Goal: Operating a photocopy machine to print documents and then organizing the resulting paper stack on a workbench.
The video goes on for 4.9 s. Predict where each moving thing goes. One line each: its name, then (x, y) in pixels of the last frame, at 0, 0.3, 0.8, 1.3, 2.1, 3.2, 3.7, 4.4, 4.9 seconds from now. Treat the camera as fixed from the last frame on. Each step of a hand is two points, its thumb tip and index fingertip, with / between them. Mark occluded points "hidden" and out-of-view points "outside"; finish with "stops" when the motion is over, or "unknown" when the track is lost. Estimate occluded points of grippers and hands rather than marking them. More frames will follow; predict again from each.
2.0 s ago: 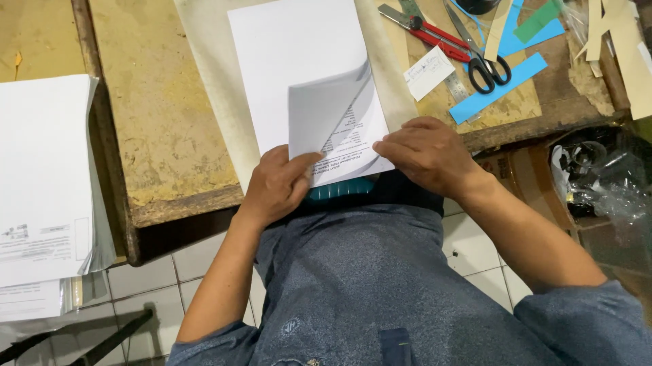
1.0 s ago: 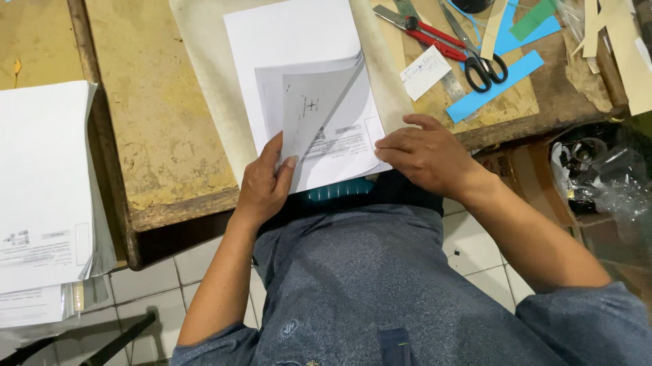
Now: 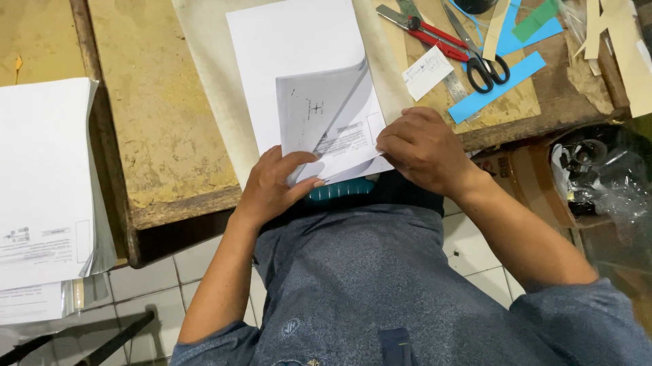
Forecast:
left hand: (318, 183)/(312, 160) (310, 174)/(312, 158) (302, 169)/(306, 154) (316, 175)/(314, 162) (313, 174)/(311, 158) (291, 163)/(292, 132) (321, 187)/(315, 162) (296, 166)/(309, 149) (318, 182)/(316, 163)
right hand: (376, 145)/(381, 143) (379, 148)/(387, 144) (382, 148)/(376, 151) (376, 145)/(376, 140) (380, 151)/(375, 145) (385, 157)/(380, 152) (381, 154)/(382, 152) (387, 154)/(376, 147) (387, 149)/(378, 144)

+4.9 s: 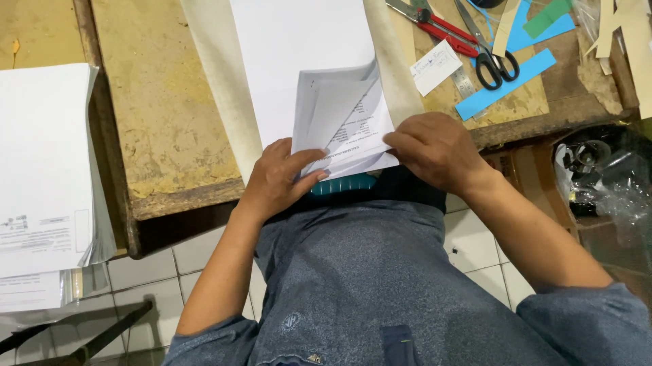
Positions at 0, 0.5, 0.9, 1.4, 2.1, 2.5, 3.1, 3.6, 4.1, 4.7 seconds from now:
left hand: (322, 176)/(320, 156) (318, 173)/(323, 154) (315, 170)/(316, 157) (295, 155)/(298, 147) (315, 171)/(320, 155) (324, 179)/(320, 157) (301, 160)/(311, 138) (317, 171)/(317, 160) (295, 156)/(305, 135) (310, 165)/(314, 154)

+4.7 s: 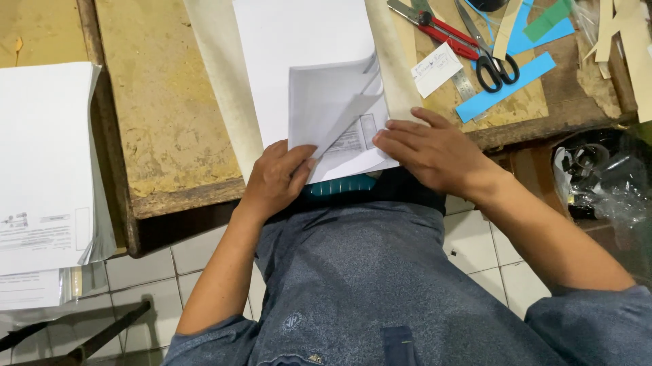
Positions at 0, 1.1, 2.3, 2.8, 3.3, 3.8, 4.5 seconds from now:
left hand: (311, 165)/(316, 154) (324, 177)/(320, 151) (321, 175)/(320, 157) (302, 156)/(312, 137) (319, 172)/(320, 157) (253, 139)/(254, 137) (320, 174)/(322, 150)
right hand: (393, 153)/(383, 143) (389, 138)/(376, 131) (389, 144)/(389, 141) (391, 151)/(376, 140) (390, 143)/(387, 134) (387, 158)/(376, 143) (380, 139)/(385, 136)

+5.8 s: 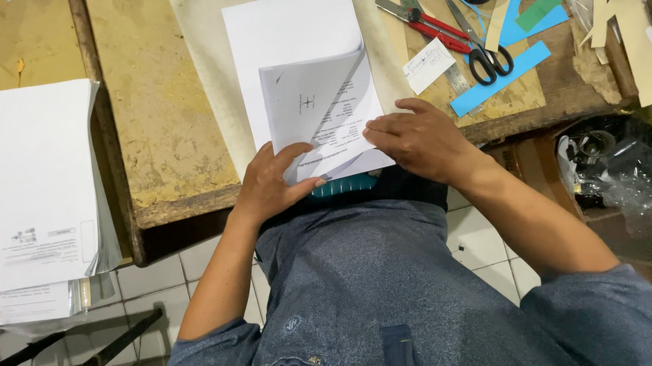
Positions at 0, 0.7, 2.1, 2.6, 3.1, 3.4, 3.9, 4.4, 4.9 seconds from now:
left hand: (320, 180)/(309, 149) (284, 154)/(290, 146) (298, 157)/(299, 151) (286, 156)/(295, 132) (320, 182)/(316, 151) (315, 174)/(315, 158) (258, 141)/(256, 135) (322, 179)/(312, 148) (285, 149)/(280, 153)
right hand: (377, 141)/(372, 135) (380, 157)/(367, 137) (381, 151)/(390, 134) (377, 151)/(373, 142) (382, 147)/(380, 144) (386, 144)/(390, 136) (386, 143)/(377, 141) (367, 119)/(366, 124) (393, 157)/(406, 155)

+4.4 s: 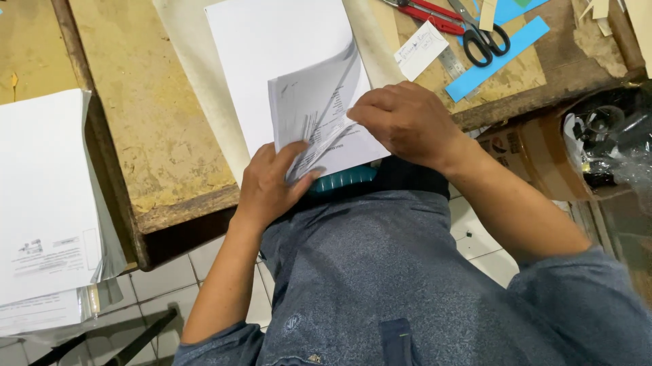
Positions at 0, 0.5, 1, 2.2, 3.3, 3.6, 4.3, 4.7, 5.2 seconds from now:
left hand: (317, 175)/(305, 145) (278, 147)/(272, 152) (273, 148)/(277, 126) (282, 158)/(292, 134) (272, 153)/(268, 131) (271, 150)/(259, 121) (307, 172)/(303, 145) (284, 156)/(286, 144) (278, 157)/(278, 129)
right hand: (357, 112)/(357, 117) (387, 149)/(400, 146) (383, 144)/(374, 141) (383, 139)/(363, 127) (382, 138)/(374, 135) (383, 141)/(383, 139) (379, 136)/(380, 136) (377, 139)/(372, 137) (378, 140)/(366, 134)

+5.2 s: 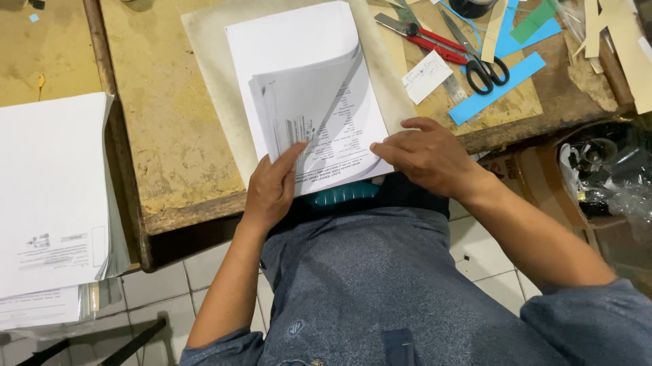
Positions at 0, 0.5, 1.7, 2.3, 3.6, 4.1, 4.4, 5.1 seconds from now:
left hand: (287, 166)/(290, 139) (296, 169)/(296, 153) (306, 174)/(307, 160) (278, 158)/(262, 125) (313, 183)/(311, 154) (312, 187)/(309, 159) (283, 161)/(287, 150) (318, 187)/(313, 157)
right hand: (385, 155)/(373, 149) (383, 151)/(379, 147) (384, 156)/(388, 153) (390, 154)/(369, 144) (381, 144)/(377, 144) (385, 151)/(396, 147) (386, 156)/(374, 153) (387, 150)/(379, 141)

